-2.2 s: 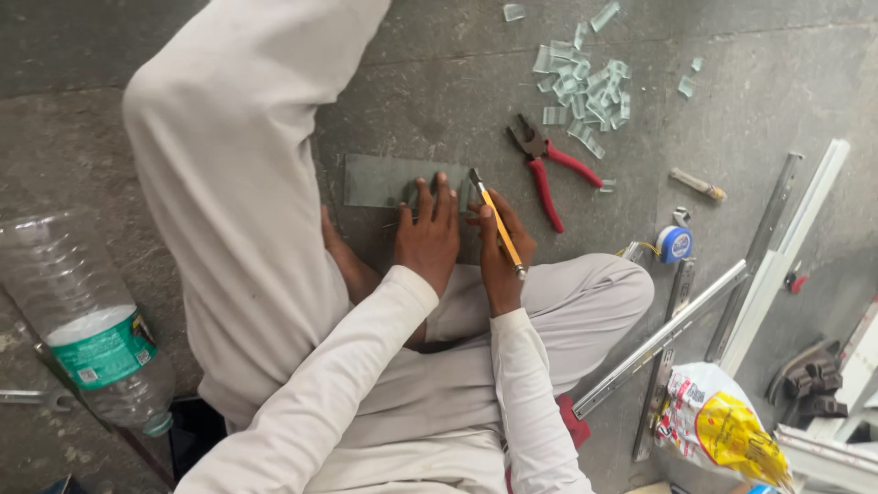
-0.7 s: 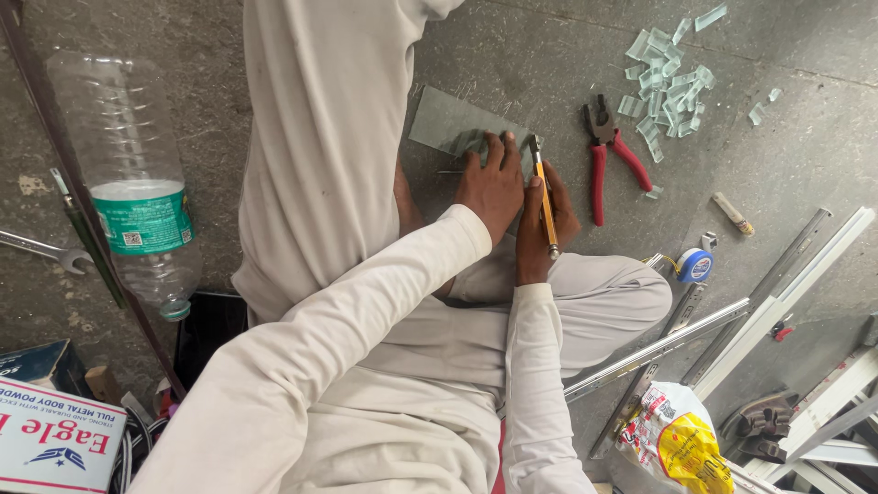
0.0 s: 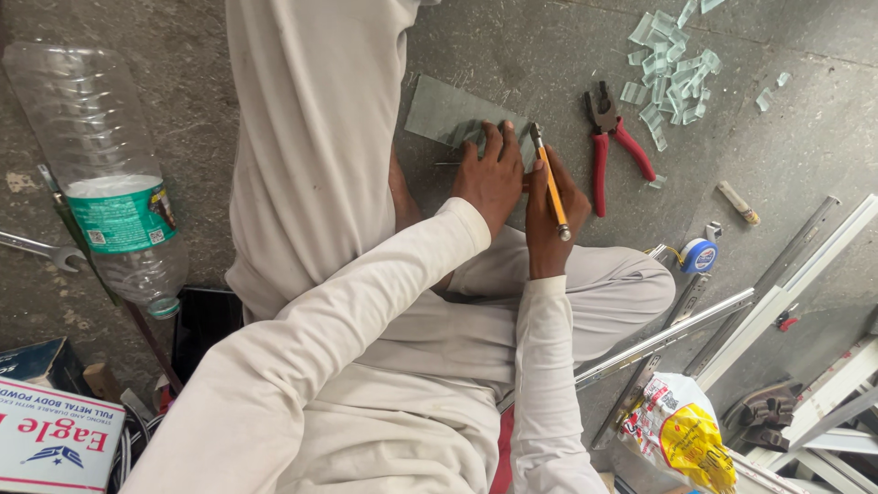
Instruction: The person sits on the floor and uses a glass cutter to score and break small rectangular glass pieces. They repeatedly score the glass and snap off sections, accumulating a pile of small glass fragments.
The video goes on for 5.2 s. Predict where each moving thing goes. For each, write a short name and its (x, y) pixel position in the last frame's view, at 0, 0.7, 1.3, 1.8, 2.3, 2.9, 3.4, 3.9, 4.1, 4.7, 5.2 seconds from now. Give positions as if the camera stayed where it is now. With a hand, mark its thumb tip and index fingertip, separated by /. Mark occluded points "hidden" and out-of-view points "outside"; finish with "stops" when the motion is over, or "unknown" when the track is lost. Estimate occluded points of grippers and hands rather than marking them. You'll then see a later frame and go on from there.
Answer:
yellow-handled glass cutter: (550, 182) (568, 152) (577, 136) (578, 130) (575, 129) (573, 132) (567, 137) (568, 126) (570, 113) (563, 79) (560, 76)
striped rectangular glass sheet: (466, 122) (470, 111) (466, 108) (461, 104) (459, 101) (457, 101) (457, 104) (459, 97) (458, 85) (458, 54) (457, 67)
left hand: (505, 178)/(516, 135) (501, 165)/(505, 138) (495, 164)/(499, 138) (493, 157)/(495, 132) (489, 160)/(492, 133) (490, 158)/(494, 131) (488, 165)/(493, 135) (489, 159)/(492, 134) (511, 121)/(513, 86) (536, 118)/(500, 64) (497, 119)/(495, 73)
right hand: (540, 162)/(546, 146) (549, 129)/(553, 128) (545, 113)/(541, 112) (543, 107)/(536, 110) (537, 103)/(530, 108) (534, 105)/(526, 110) (533, 108)/(527, 111) (535, 99)/(527, 105) (533, 81)/(526, 90) (534, 42)/(529, 51) (530, 42)/(525, 47)

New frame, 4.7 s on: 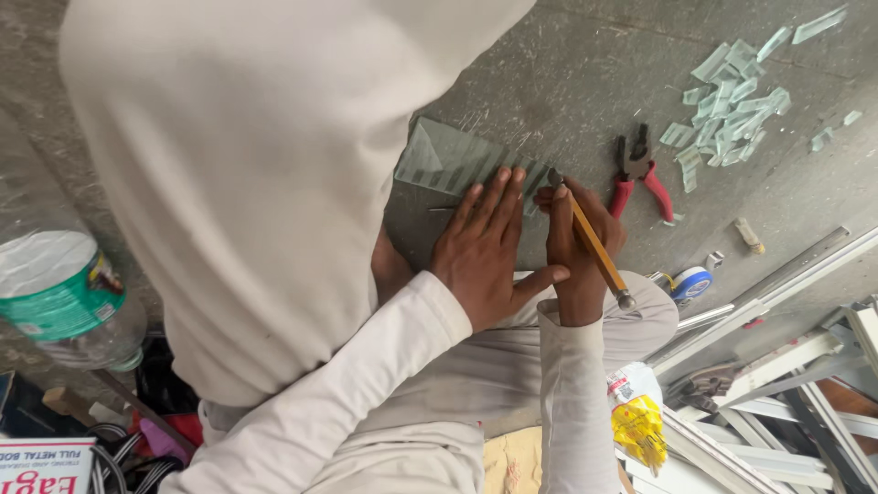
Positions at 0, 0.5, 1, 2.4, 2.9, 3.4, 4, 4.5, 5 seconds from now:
yellow-handled glass cutter: (590, 236) (587, 227) (585, 227) (563, 244) (555, 249) (544, 258) (538, 260) (552, 326) (521, 328)
striped rectangular glass sheet: (472, 167) (469, 160) (469, 159) (477, 146) (476, 147) (478, 149) (474, 149) (464, 173) (449, 208)
left hand: (551, 275)/(520, 187) (506, 234)/(513, 178) (507, 234)/(514, 176) (505, 232)/(517, 173) (505, 231)/(519, 179) (511, 229)/(522, 188) (508, 228)/(513, 188) (486, 232)/(500, 185) (475, 266)/(489, 219)
right hand: (565, 186)/(557, 178) (561, 176)/(553, 168) (558, 177)/(552, 168) (541, 193)/(540, 179) (535, 198)/(534, 184) (527, 206)/(528, 192) (519, 208)/(521, 198) (515, 280)/(516, 268) (506, 287)/(500, 269)

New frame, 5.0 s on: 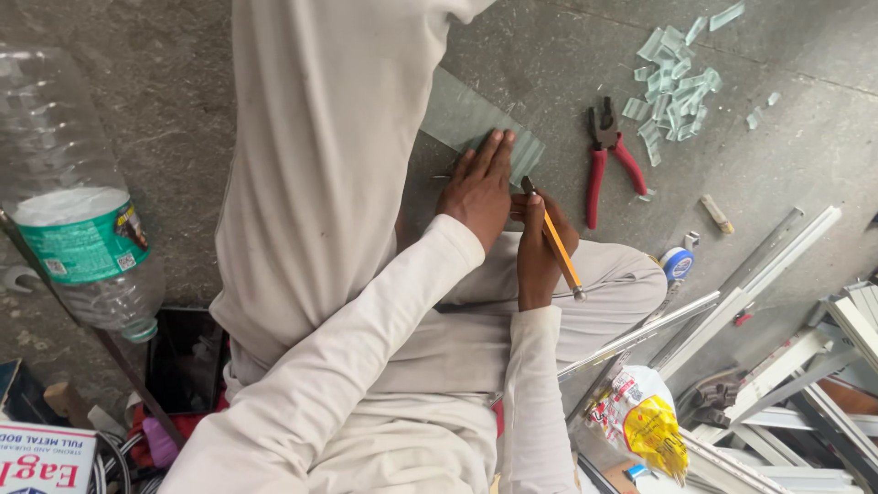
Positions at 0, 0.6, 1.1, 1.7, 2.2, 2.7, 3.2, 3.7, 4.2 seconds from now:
yellow-handled glass cutter: (553, 237) (549, 219) (555, 202) (580, 263) (571, 292) (580, 266) (557, 238) (544, 227) (550, 228)
striped rectangular glass sheet: (477, 126) (480, 116) (483, 112) (477, 110) (488, 141) (493, 157) (489, 164) (522, 155) (522, 151)
left hand: (505, 179)/(513, 135) (509, 175)/(509, 137) (507, 175)/(513, 131) (494, 155)/(512, 111) (514, 162)/(527, 123) (494, 161)/(549, 131) (488, 168)/(524, 136) (505, 184)/(540, 129) (506, 184)/(541, 121)
right hand: (536, 194)/(526, 187) (534, 177)/(527, 170) (533, 162)/(526, 161) (556, 221)/(533, 215) (556, 250)/(551, 229) (565, 259)/(542, 266) (546, 254)/(528, 249) (537, 246)/(521, 239) (545, 250)/(529, 239)

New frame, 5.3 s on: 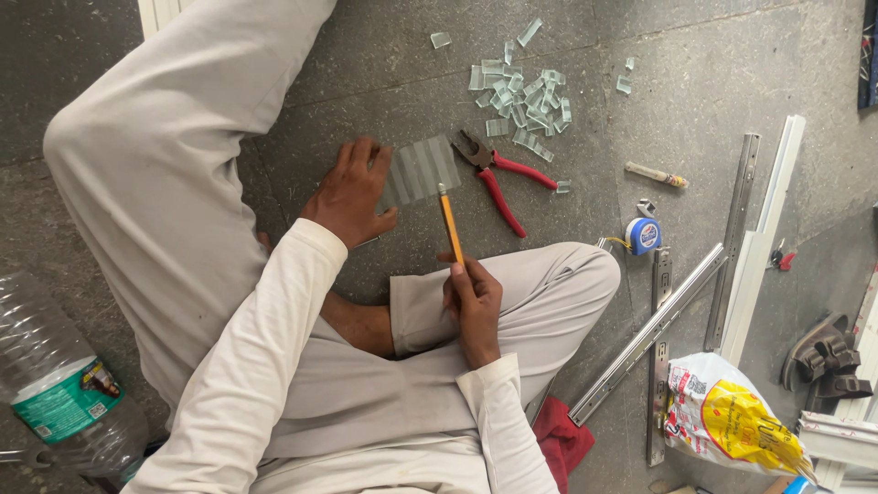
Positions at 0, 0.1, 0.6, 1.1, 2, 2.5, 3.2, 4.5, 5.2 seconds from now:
yellow-handled glass cutter: (454, 239) (463, 237) (467, 236) (466, 238) (526, 237) (454, 232) (398, 236) stops
striped rectangular glass sheet: (388, 177) (388, 177) (387, 179) (388, 176) (371, 182) (354, 153) (313, 144) (309, 169) (309, 169)
narrow glass strip: hidden hidden hidden hidden (414, 148) (414, 148) (414, 148) (409, 195) (349, 156)
left hand: (393, 213)/(388, 148) (393, 210)/(388, 148) (388, 212)/(384, 150) (390, 211)/(385, 149) (390, 208)/(385, 149) (375, 187)/(352, 127) (364, 170)/(328, 87) (415, 195)/(403, 180) (354, 148)/(353, 161)
right hand: (456, 263)/(439, 258) (464, 259)/(446, 254) (471, 257)/(451, 253) (470, 259)/(449, 252) (528, 256)/(500, 244) (449, 258)/(444, 247) (415, 178)/(429, 165) (427, 205)/(441, 182) (395, 278)/(417, 252)

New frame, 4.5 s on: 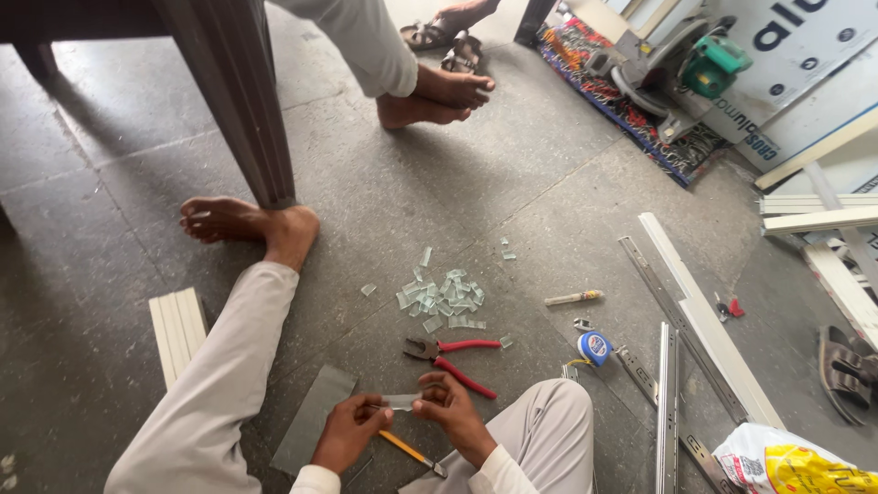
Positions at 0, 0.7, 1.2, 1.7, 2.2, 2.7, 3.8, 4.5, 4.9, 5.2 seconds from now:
yellow-handled glass cutter: (410, 451) (403, 446) (456, 395) (460, 417) (426, 427) (420, 430) (415, 432) (414, 435) (409, 433) (409, 430)
narrow glass strip: (399, 402) (344, 394) (360, 395) (392, 402) stops
left hand: (400, 400)/(389, 392) (345, 386)/(347, 396) (357, 388)/(357, 398) (383, 400)/(373, 417) (391, 440)/(392, 405) (394, 437)/(394, 402) (405, 430)/(395, 404) (401, 435)/(396, 401) (391, 434)/(393, 397) (397, 429)/(392, 399)
right hand: (415, 403)/(419, 380) (418, 485)/(427, 450) (453, 417)/(449, 401) (457, 405)/(443, 387) (412, 421)/(409, 401) (405, 425)/(404, 402) (404, 431)/(400, 403) (401, 434)/(398, 406) (395, 428)/(393, 401) (395, 425)/(394, 398)

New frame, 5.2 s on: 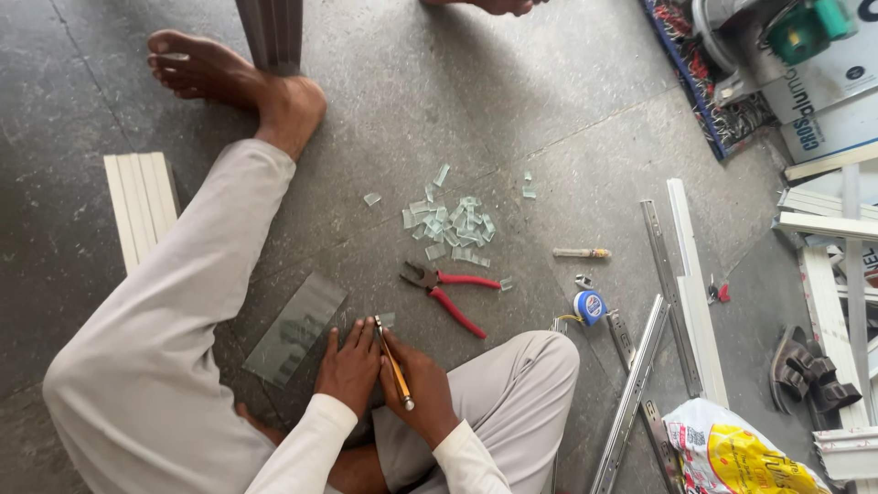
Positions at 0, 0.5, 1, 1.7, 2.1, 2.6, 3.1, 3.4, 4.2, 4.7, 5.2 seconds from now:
yellow-handled glass cutter: (394, 364) (391, 363) (392, 358) (389, 345) (391, 340) (383, 341) (387, 347) (389, 345) (407, 325) (393, 333) (392, 331)
left hand: (380, 358)/(378, 326) (374, 360)/(377, 326) (370, 352)/(377, 321) (372, 350)/(373, 333) (375, 343)/(374, 330) (371, 343)/(373, 334) (375, 347)/(373, 331) (378, 347)/(377, 330) (382, 344)/(377, 349) (378, 352)/(372, 357) (379, 340)/(376, 333)
right hand: (383, 360)/(385, 331) (382, 361)/(383, 328) (382, 355)/(384, 326) (382, 336)/(377, 305) (381, 327)/(375, 298) (371, 329)/(374, 294) (366, 337)/(378, 298) (372, 336)/(378, 298) (388, 305)/(377, 296) (383, 310)/(378, 297) (380, 307)/(374, 292)

